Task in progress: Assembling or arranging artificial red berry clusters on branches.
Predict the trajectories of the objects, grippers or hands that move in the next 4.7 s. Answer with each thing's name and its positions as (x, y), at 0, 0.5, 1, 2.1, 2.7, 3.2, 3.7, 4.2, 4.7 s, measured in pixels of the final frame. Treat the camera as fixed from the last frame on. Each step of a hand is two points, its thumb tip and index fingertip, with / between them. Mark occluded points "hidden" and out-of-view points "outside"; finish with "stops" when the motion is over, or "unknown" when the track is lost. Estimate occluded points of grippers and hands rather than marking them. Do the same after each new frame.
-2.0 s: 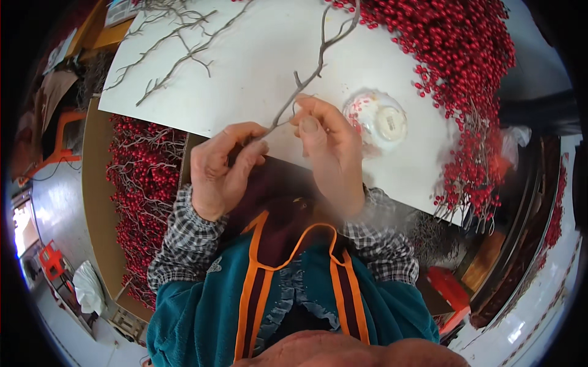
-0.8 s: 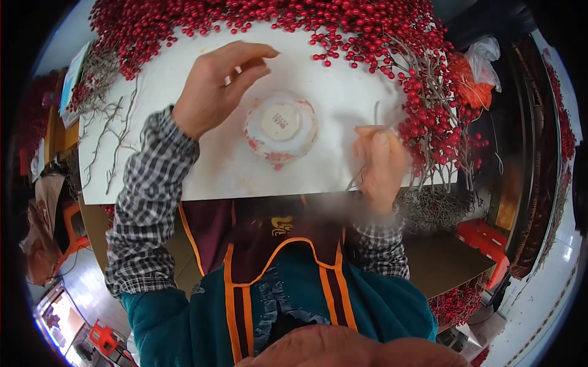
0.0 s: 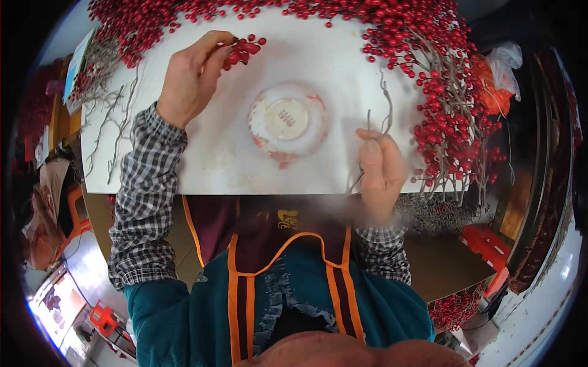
gray-brown forked branch: (379, 138) (381, 148) (236, 166) (266, 139) (241, 156) (325, 131) (354, 127) (340, 128) (336, 132)
red berry cluster: (235, 55) (161, 127) (202, 180) (235, 144) (225, 172) (221, 174) (217, 181) (214, 177) (223, 173)
red berry cluster: (251, 45) (182, 105) (216, 146) (188, 118) (190, 129) stops
left hand: (226, 50)/(231, 39) (153, 123)/(166, 112) (191, 178)/(202, 156) (158, 130)/(163, 120) (243, 185)/(219, 147) (230, 181)/(224, 161) (235, 181)/(228, 164) (237, 175)/(236, 159) (242, 168)/(244, 156)
right hand: (366, 143)/(361, 149) (378, 145)/(368, 137) (232, 185)/(237, 168) (244, 155)/(253, 149) (231, 180)/(247, 175) (287, 164)/(293, 145) (332, 132)/(336, 128) (325, 130)/(327, 124) (326, 135)/(324, 126)

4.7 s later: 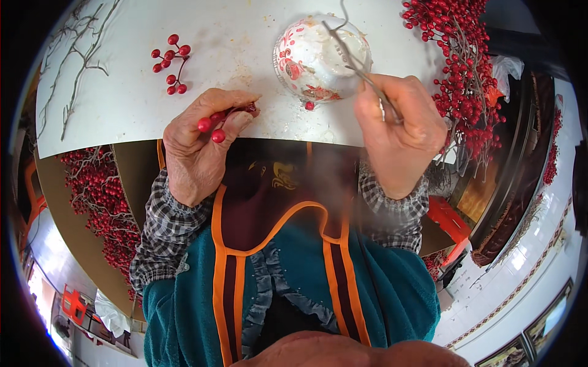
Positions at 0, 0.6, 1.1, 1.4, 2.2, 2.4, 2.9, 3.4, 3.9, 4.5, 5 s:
gray-brown forked branch: (379, 92) (303, 102) (297, 105) (296, 107) (295, 105) (294, 106) (279, 117) (285, 115) (281, 115) (296, 106) (290, 110)
red berry cluster: (219, 122) (223, 112) (227, 109) (226, 109) (228, 108) (229, 108) (230, 113) (230, 115) (233, 116) (226, 103) (233, 111)
left hand: (246, 116)/(251, 101) (248, 106)/(262, 95) (255, 107)/(262, 90) (255, 108)/(260, 88) (256, 107)/(259, 86) (257, 106)/(260, 85) (258, 110)/(254, 88) (264, 117)/(261, 98) (263, 117)/(262, 97) (251, 104)/(257, 87) (261, 111)/(260, 83)
right hand: (364, 92)/(368, 82) (285, 113)/(287, 97) (285, 112)/(288, 97) (288, 118)/(286, 101) (288, 118)/(291, 102) (287, 117)/(288, 102) (287, 121)/(284, 110) (285, 123)/(285, 114) (280, 120)/(280, 111) (285, 113)/(287, 99) (287, 117)/(285, 108)

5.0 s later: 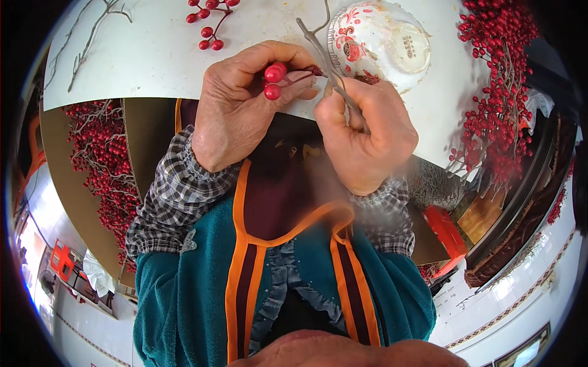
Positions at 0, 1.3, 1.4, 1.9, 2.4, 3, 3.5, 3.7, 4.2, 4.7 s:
gray-brown forked branch: (342, 92) (345, 81) (374, 72) (416, 62) (435, 65) (449, 76) (449, 74) (451, 75) (415, 62) (389, 72)
red berry cluster: (277, 79) (257, 61) (298, 79) (351, 21) outside (509, 77) (507, 65) (525, 71) (383, 9) (485, 106)
red berry cluster: (211, 18) (211, 18) (211, 18) (202, 27) (194, 36) (233, 64) (267, 78) (269, 82) (275, 84) (277, 85)
left hand: (309, 85)/(314, 55) (223, 77)/(225, 32) (214, 52)/(200, 12) (220, 31)/outside (205, 24)/(210, 16) (251, 70)/(247, 46) (279, 75)/(285, 54) (281, 77)/(287, 57) (291, 84)/(296, 68) (296, 79)/(298, 62)
right hand: (336, 98)/(339, 87) (361, 103)/(382, 68) (373, 99)/(389, 65) (398, 94)/(427, 61) (426, 84)/(448, 59) (440, 85)/(434, 72) (444, 82)/(437, 72) (441, 80)/(437, 72) (409, 75)/(417, 69) (372, 84)/(383, 75)

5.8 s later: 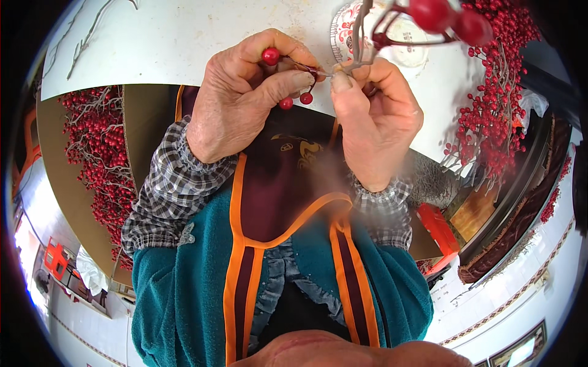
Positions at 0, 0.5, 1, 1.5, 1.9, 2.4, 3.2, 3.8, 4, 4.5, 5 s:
gray-brown forked branch: (356, 61) (349, 65) (344, 68) (318, 54) (334, 0) (475, 36) (482, 53) (466, 35) (444, 25) (297, 23) (277, 31)
red berry cluster: (436, 20) (428, 51) (420, 92) outside hidden hidden hidden hidden hidden hidden (75, 74)
red berry cluster: (288, 79) (287, 82) (286, 84) (269, 70) (273, 28) (430, 11) (442, 29) (412, 10) outside outside outside
red berry cluster: hidden hidden hidden hidden hidden hidden outside outside outside (297, 74) (241, 59)
left hand: (310, 77)/(314, 66) (306, 79)/(309, 66) (306, 81)/(306, 68) (287, 64)/(291, 48) (263, 4)/outside unknown
right hand: (335, 77)/(343, 70) (326, 81)/(334, 75) (322, 88)/(325, 71) (324, 96)/(350, 41) (362, 96)/(353, 91) (444, 100)/(437, 86) (445, 106)/(439, 94) (432, 101)/(435, 84) (431, 93)/(435, 75) (347, 110)/(378, 58) (342, 117)/(381, 77)

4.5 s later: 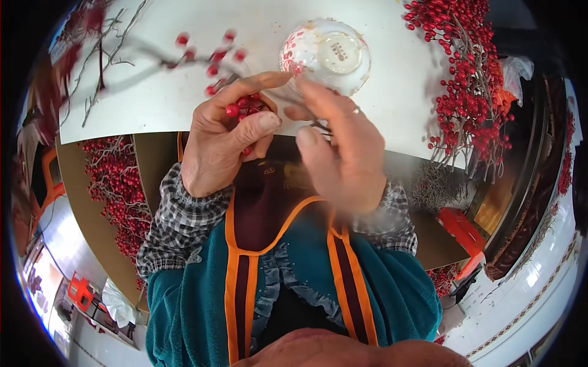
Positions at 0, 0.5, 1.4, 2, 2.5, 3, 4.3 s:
gray-brown forked branch: (234, 72) (223, 82) (275, 39) (309, 29) (305, 30) (252, 49) (248, 57)
red berry cluster: (60, 78) (96, 131) (163, 57) (204, 18) (196, 24) (157, 64) (161, 72)
red berry cluster: (213, 60) (185, 64) (270, 13) (312, 14) hidden hidden hidden
red berry cluster: (244, 110) (202, 109) (237, 107) (257, 93) (255, 86) (257, 91) (259, 93)
left hand: (275, 113)/(282, 81) (219, 77)/(242, 72) (260, 118)/(264, 95) (282, 96)/(285, 87) (277, 86)/(286, 82) (277, 92)/(289, 88) (278, 96)/(294, 93)
right hand: (295, 128)/(304, 77) (294, 136)/(313, 92) (341, 102)/(345, 80) (353, 93)/(356, 78) (352, 95)/(353, 77) (317, 109)/(314, 89) (318, 110)/(315, 92)

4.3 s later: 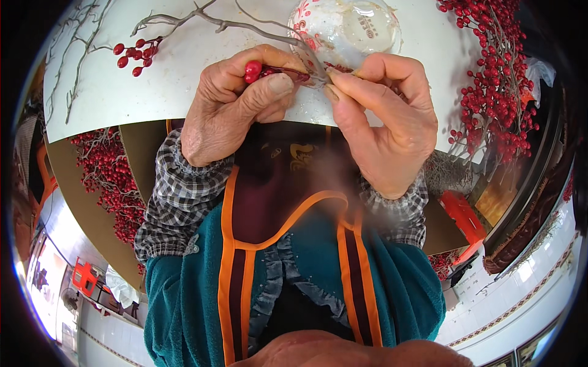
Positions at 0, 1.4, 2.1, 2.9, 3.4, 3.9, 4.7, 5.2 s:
gray-brown forked branch: (248, 27) (228, 53) (269, 108) (273, 81) (275, 86) (290, 95) (298, 91) (453, 63)
red berry cluster: (136, 55) (122, 112) (156, 142) (183, 145) hidden hidden (172, 62) hidden
red berry cluster: hidden (205, 26) (231, 55) (224, 45) (228, 57) hidden hidden hidden
red berry cluster: (263, 72) (266, 93) (315, 121) (312, 101) (318, 101) (293, 110) (283, 113) (412, 62)
red berry cluster: hidden outside outside outside (268, 14) (303, 27) (304, 30) (449, 80)
left hand: (287, 76)/(307, 73) (277, 108)/(288, 82) unknown
right hand: (336, 94)/(336, 73) (359, 96)/(391, 51) (391, 121)/(388, 110) (385, 65)/(392, 65) (380, 67)/(393, 65) (348, 76)/(357, 62) (328, 78)/(330, 69) (509, 103)/(513, 86)

